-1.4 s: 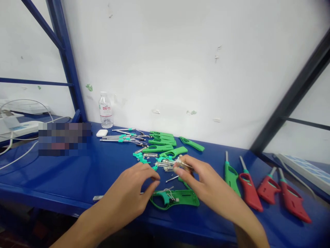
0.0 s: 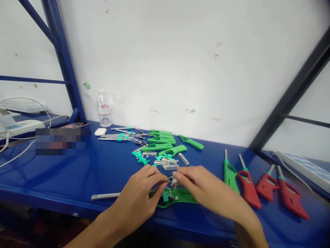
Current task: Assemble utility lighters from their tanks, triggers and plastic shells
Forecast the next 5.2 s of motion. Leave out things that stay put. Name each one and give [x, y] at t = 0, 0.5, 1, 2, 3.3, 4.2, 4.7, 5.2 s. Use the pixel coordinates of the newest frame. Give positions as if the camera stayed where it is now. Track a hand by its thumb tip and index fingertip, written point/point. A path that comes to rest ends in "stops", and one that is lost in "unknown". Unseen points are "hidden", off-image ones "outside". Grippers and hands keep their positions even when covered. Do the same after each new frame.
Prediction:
clear fuel tank: [175, 180] [174, 181] [173, 181] [173, 182] [176, 183] [176, 181] [177, 180] [183, 185]
left hand: [164, 181]/[170, 185] [166, 183]/[170, 187] [165, 182]/[170, 188] [165, 182]/[168, 187] [166, 194]/[166, 205] [164, 193]/[167, 200] [164, 193]/[166, 201] [161, 186]/[167, 189]
right hand: [174, 173]/[179, 189] [172, 174]/[178, 189] [172, 176]/[174, 190] [175, 179]/[176, 191] [172, 189]/[179, 194] [174, 189]/[179, 191] [172, 186]/[179, 189] [177, 188]/[179, 188]

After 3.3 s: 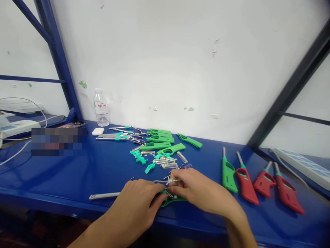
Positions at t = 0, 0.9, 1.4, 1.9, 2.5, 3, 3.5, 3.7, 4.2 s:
green plastic shell cover: hidden hidden hidden hidden hidden hidden hidden [192, 183] [202, 187]
clear fuel tank: [174, 181] [175, 179] [175, 179] [181, 183] [182, 189] [176, 193] [177, 191] stops
left hand: [164, 192]/[164, 204] [162, 192]/[166, 199] [163, 191]/[164, 200] [159, 185]/[166, 187] [164, 203]/[166, 199] [159, 199]/[162, 199] [151, 200]/[172, 196] [154, 200]/[171, 199] [153, 201]/[169, 192]
right hand: [171, 188]/[178, 192] [173, 187]/[177, 189] [170, 185]/[177, 188] [175, 187]/[177, 187] [181, 196]/[179, 194] [181, 196]/[172, 196] [178, 195]/[170, 193] [185, 172]/[180, 169] [202, 192]/[201, 182]

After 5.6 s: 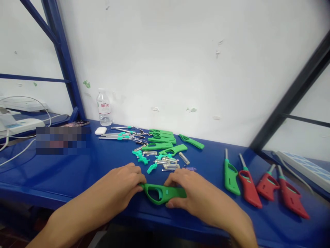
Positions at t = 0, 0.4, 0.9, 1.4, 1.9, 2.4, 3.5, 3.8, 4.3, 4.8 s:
green lighter body with metal nozzle: [160, 196] [159, 196] [160, 196] [160, 197] [161, 198] [171, 184] [171, 186] [170, 186] [168, 168] [185, 157]
green plastic shell cover: [169, 193] [169, 193] [170, 193] [170, 195] [170, 196] [179, 185] [179, 186] [178, 187] [181, 171] [196, 161]
left hand: [140, 185]/[147, 189] [141, 186]/[147, 190] [142, 185]/[147, 191] [143, 187]/[146, 195] [142, 186]/[145, 192] [150, 183]/[156, 162] [157, 180]/[160, 188] [157, 180]/[163, 187] [143, 158]/[153, 152] [123, 142]/[133, 131]
right hand: [168, 206]/[166, 193] [169, 205]/[167, 192] [173, 203]/[169, 191] [174, 204]/[172, 192] [177, 211]/[174, 196] [173, 184]/[177, 195] [170, 184]/[171, 197] [167, 185]/[174, 201] [196, 168]/[174, 157] [196, 180]/[186, 150]

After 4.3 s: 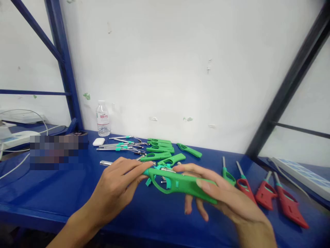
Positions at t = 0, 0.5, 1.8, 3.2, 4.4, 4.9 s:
green lighter body with metal nozzle: [168, 180] [184, 169] [168, 185] [163, 198] stops
green plastic shell cover: [180, 183] [194, 172] [177, 186] [167, 200] stops
small screwdriver with red and purple handle: [179, 182] [179, 182] hidden [193, 181] [188, 171] [194, 173]
left hand: [143, 171]/[153, 164] [123, 155]/[133, 144] [121, 170]/[123, 175] [159, 179]/[157, 187] [167, 184]/[168, 186] [171, 188]/[173, 184]
right hand: [194, 180]/[173, 169] [195, 192]/[184, 161] [175, 192]/[166, 177] [196, 181]/[194, 183] [194, 162]/[195, 156] [197, 164]/[196, 149]

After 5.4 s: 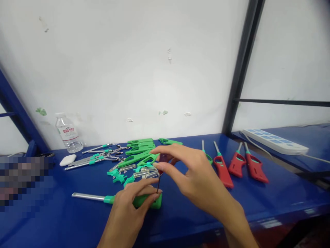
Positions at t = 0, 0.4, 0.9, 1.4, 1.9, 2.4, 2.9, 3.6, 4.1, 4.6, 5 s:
green lighter body with metal nozzle: [142, 200] [142, 201] [142, 201] [143, 201] [140, 207] [134, 208] stops
green plastic shell cover: [144, 200] [145, 201] [145, 201] [145, 202] [145, 206] stops
small screwdriver with red and purple handle: [160, 170] [160, 171] [159, 173] [159, 175] [158, 175] [153, 183] stops
left hand: [157, 192]/[159, 181] [158, 193]/[161, 186] [156, 193]/[162, 187] [157, 193]/[162, 186] [151, 207]/[156, 197] [151, 210]/[156, 199] [152, 211]/[159, 200] stops
right hand: [158, 163]/[150, 155] [153, 166]/[144, 159] [153, 166]/[145, 156] [152, 167]/[143, 157] [152, 165]/[147, 164] [142, 165]/[151, 185] [147, 159]/[153, 181] [143, 168]/[147, 184] [142, 164]/[151, 171] [137, 170]/[161, 172] [151, 160]/[145, 179]

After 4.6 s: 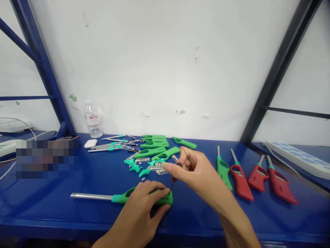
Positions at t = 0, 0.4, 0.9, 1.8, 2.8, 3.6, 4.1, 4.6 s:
green lighter body with metal nozzle: [147, 198] [148, 198] [147, 198] [148, 198] [147, 198] [146, 197] [171, 188] [200, 178]
green plastic shell cover: [157, 199] [158, 199] [158, 199] [158, 199] [158, 200] [158, 198] [179, 191] [204, 183]
small screwdriver with red and purple handle: [174, 178] [177, 178] [177, 178] [175, 178] [176, 175] [175, 182] [158, 177] [158, 177]
right hand: [162, 162]/[183, 168] [178, 156]/[168, 172] [170, 163]/[172, 174] [175, 160]/[170, 174] [166, 161]/[188, 169] [186, 186]/[185, 180] [160, 180]/[173, 202] [190, 159]/[190, 171]

